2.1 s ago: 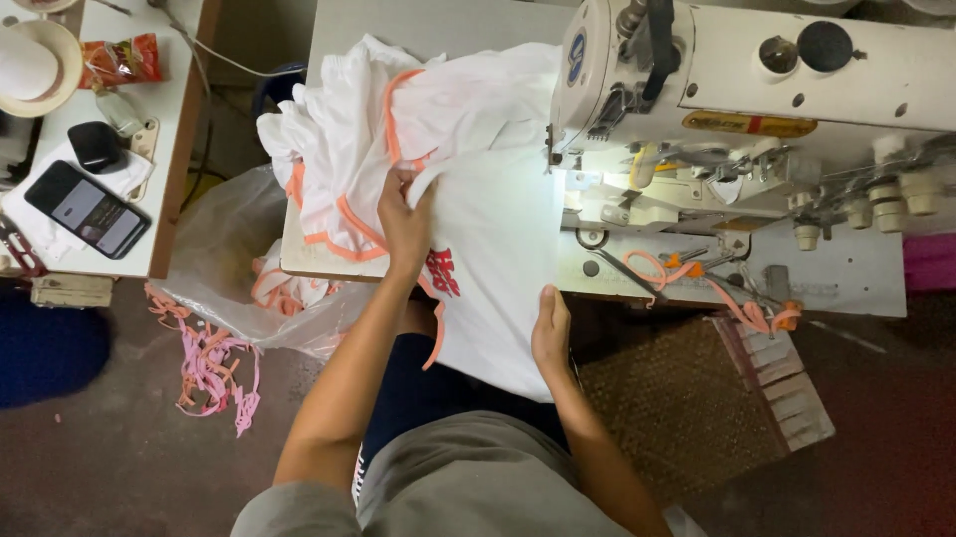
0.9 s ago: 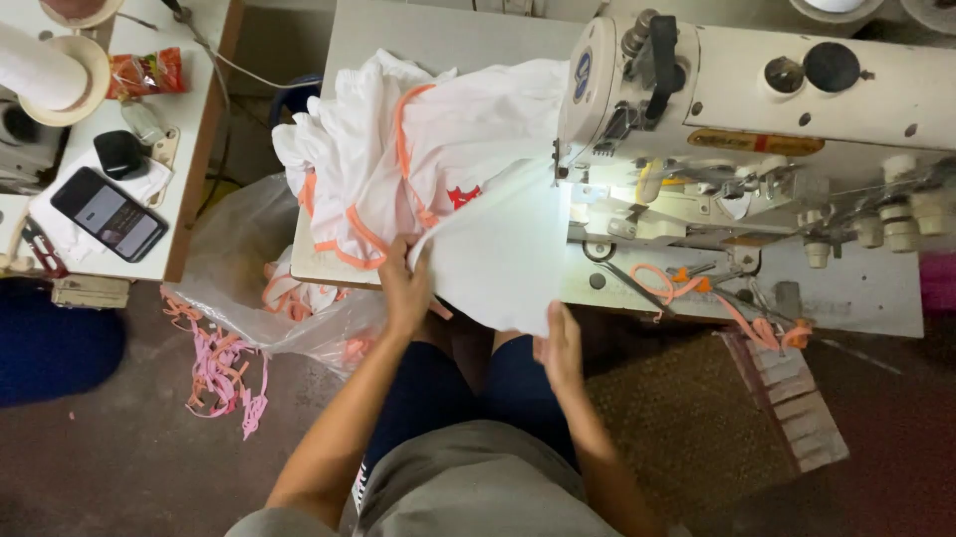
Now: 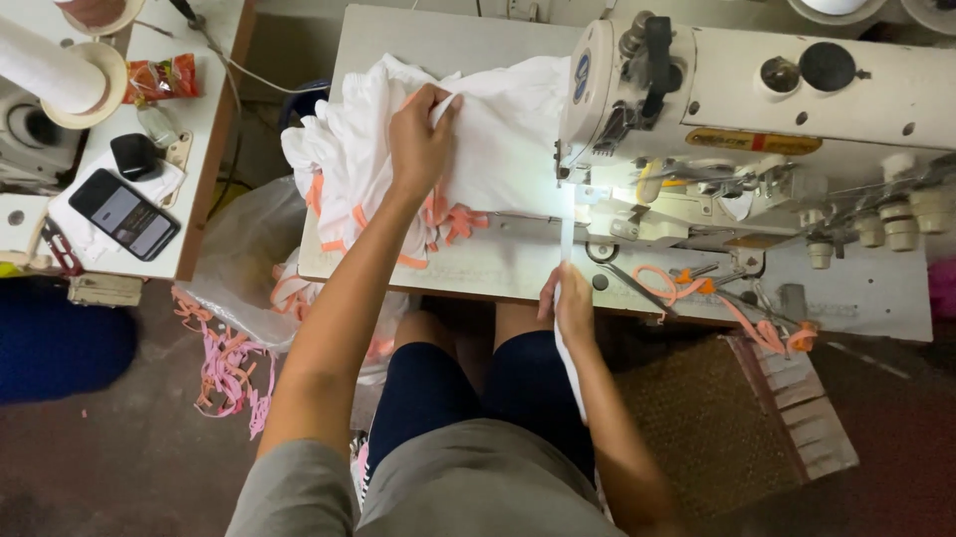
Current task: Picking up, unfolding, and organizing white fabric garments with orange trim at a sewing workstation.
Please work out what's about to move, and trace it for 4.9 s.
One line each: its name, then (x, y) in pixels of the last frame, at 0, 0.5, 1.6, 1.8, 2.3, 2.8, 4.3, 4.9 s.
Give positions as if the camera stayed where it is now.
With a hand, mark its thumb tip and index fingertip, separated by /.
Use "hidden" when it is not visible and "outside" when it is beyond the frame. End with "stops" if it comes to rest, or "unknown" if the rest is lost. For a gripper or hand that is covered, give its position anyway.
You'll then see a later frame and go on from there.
pile of white garments with orange trim: (344, 161) (338, 146) (309, 289) stops
white shirt with orange trim: (493, 149) (402, 190) stops
white shirt with orange trim: (569, 358) (581, 333) (544, 341) (539, 329) (521, 311) (515, 289) (499, 236) (501, 203)
left hand: (452, 99)/(447, 113) (361, 176)/(300, 142) (544, 289)/(527, 276) (508, 255)/(494, 253) (490, 204)/(481, 194) (502, 172)/(492, 161) (444, 176)/(446, 192) (460, 163)/(438, 138)
right hand: (567, 262)/(544, 292) (589, 325)/(579, 333) (581, 277)/(589, 270) (578, 266)/(579, 267) (575, 330)/(562, 324) (565, 293)/(550, 305) (562, 306)/(547, 304) (559, 251)/(539, 261)

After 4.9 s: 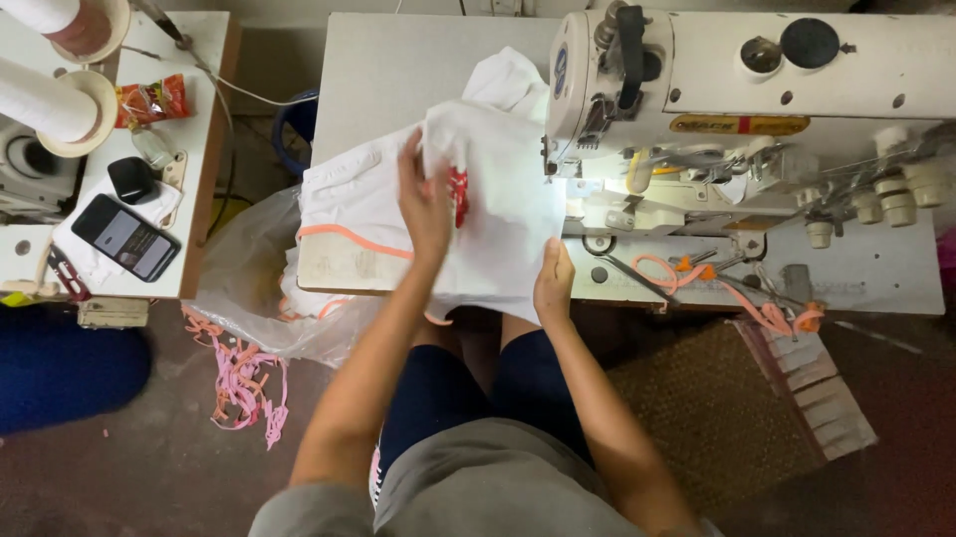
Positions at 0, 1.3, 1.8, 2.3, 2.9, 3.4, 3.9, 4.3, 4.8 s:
white shirt with orange trim: (493, 201) (491, 141) (495, 77) stops
white shirt with orange trim: hidden (616, 424) (527, 333) (528, 299) (518, 284) (505, 250) (508, 225) (494, 234) (490, 184)
left hand: (445, 164)/(423, 141) (448, 154)/(445, 161) (494, 172)/(522, 228) (489, 218)/(490, 224) (502, 191)/(489, 187) (510, 122)/(493, 122) (496, 259)/(450, 230) (414, 229)/(411, 229) (411, 154)/(397, 153)
right hand: (555, 246)/(536, 256) (581, 318)/(567, 315) (468, 460)/(459, 398) (578, 273)/(571, 273) (570, 297)/(553, 304) (563, 300)/(549, 309) (559, 265)/(540, 272) (566, 277)/(546, 287) (558, 260)/(543, 261)

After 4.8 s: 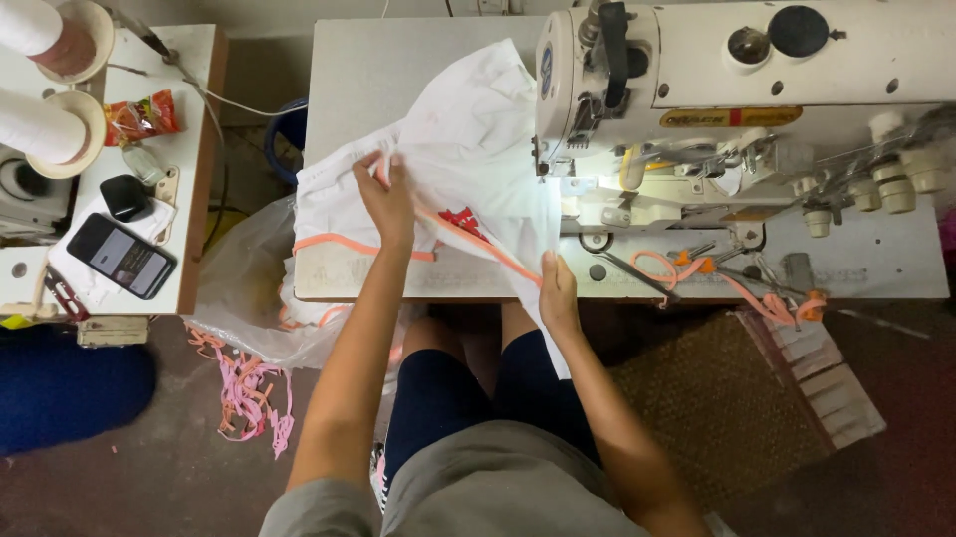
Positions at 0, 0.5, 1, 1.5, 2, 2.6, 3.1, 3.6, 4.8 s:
white shirt with orange trim: (478, 186) (482, 186) (480, 204) (485, 175) (487, 151) (431, 162) stops
white shirt with orange trim: hidden hidden hidden (623, 420) (614, 390) (623, 346) (533, 331) (516, 300) (509, 258)
left hand: (398, 159)/(383, 159) (481, 238)/(480, 243) (409, 225)/(419, 233) (408, 147)/(417, 151) (408, 86)/(412, 83) (457, 214)/(460, 199) (491, 275)/(498, 259) (471, 192)/(465, 190) (492, 91)/(471, 100)
right hand: (552, 259)/(537, 261) (553, 224)/(542, 242) (557, 233)/(540, 251) (563, 293)/(546, 323) (557, 263)/(545, 289) (651, 349)/(653, 344) (555, 297)/(559, 276) (575, 278)/(566, 282) (550, 273)/(550, 298)

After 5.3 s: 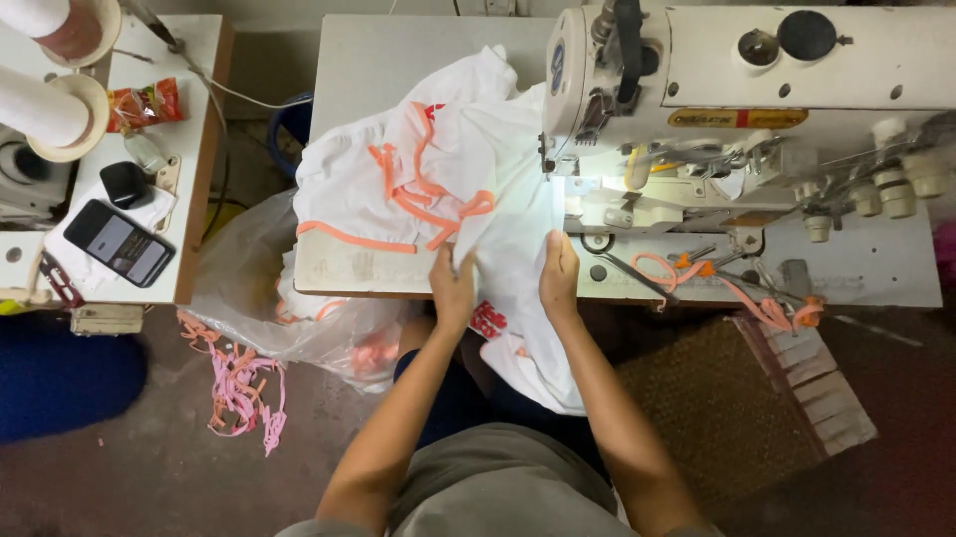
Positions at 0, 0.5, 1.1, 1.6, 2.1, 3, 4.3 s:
white shirt with orange trim: (511, 246) (502, 243) (499, 200) (491, 196) (486, 185) (484, 148) (467, 140)
white shirt with orange trim: hidden hidden hidden hidden (621, 435) (592, 351) (513, 283)
left hand: (474, 246)/(468, 246) (465, 168)/(460, 186) (462, 94)/(452, 111) (420, 243)/(418, 250) (418, 174)/(415, 184) (453, 158)/(427, 140) (451, 202)/(451, 199)
right hand: (558, 238)/(541, 241) (558, 288)/(539, 295) (558, 250)/(546, 272) (561, 251)/(540, 259) (559, 323)/(547, 350) (609, 377)/(606, 382) (570, 300)/(549, 308)

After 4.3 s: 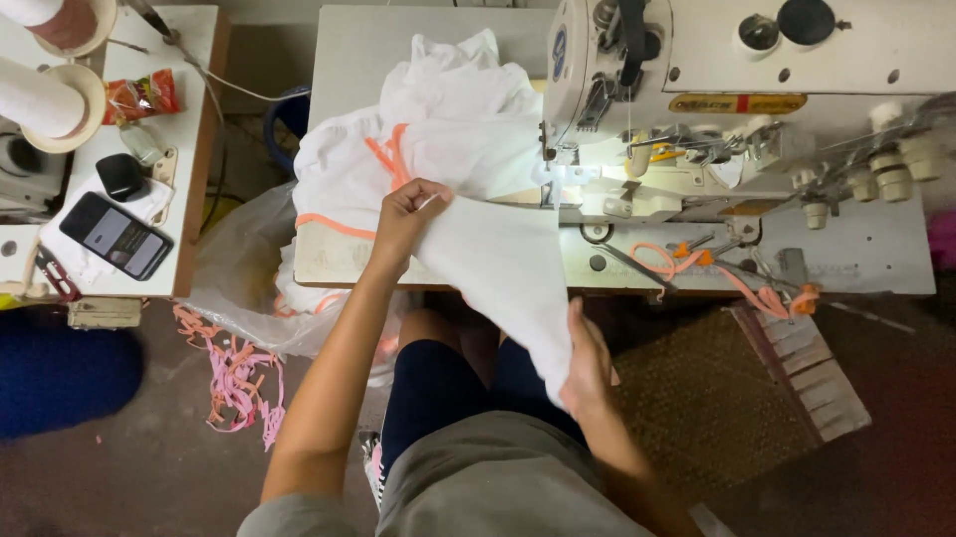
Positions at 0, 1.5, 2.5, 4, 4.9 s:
white shirt with orange trim: (511, 276) (523, 167) (486, 197) (524, 119) (479, 128)
white shirt with orange trim: hidden hidden hidden (623, 395) (540, 311)
left hand: (447, 197)/(447, 193) (450, 96)/(428, 83) (398, 123)/(400, 131) (426, 121)/(416, 129) (519, 219)/(553, 238)
right hand: (568, 292)/(547, 301) (551, 241)/(541, 255) (558, 275)/(541, 280) (565, 274)/(548, 304) (528, 361)/(526, 355)

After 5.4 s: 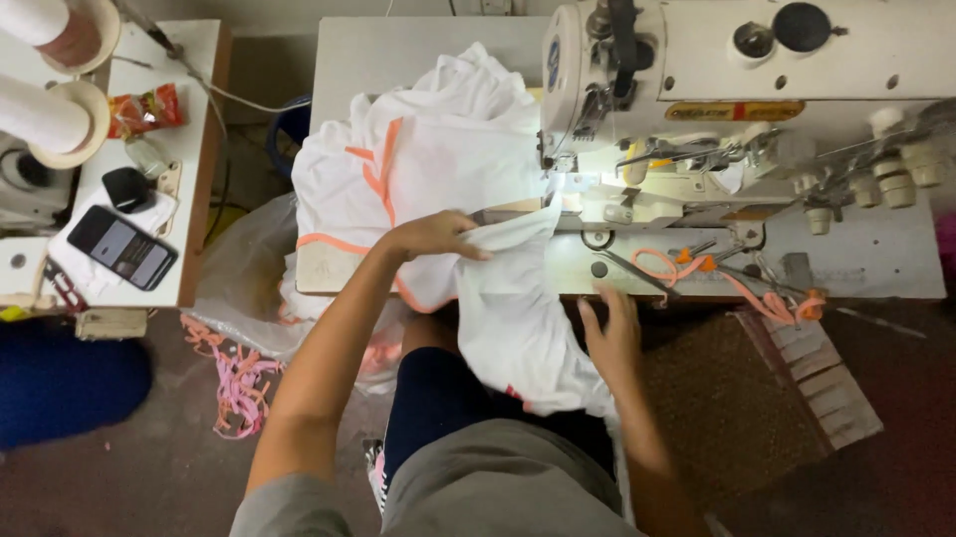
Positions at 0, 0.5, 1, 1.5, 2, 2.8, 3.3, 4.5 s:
white shirt with orange trim: (520, 313) (525, 303) (518, 293) (508, 251) (503, 236) (491, 250) (482, 202) (480, 180)
left hand: (485, 255)/(479, 246) (485, 195)/(486, 191) (497, 206)/(486, 193) (500, 141)/(481, 130) (480, 212)/(433, 184) (427, 160)/(420, 166) (430, 107)/(414, 109) (416, 161)/(411, 168)
right hand: (580, 310)/(590, 292) (584, 293)/(565, 296) (570, 302)/(557, 317) (561, 263)/(553, 289) (554, 228)/(537, 245) (556, 291)/(536, 299) (551, 240)/(541, 262) (559, 289)/(543, 321)

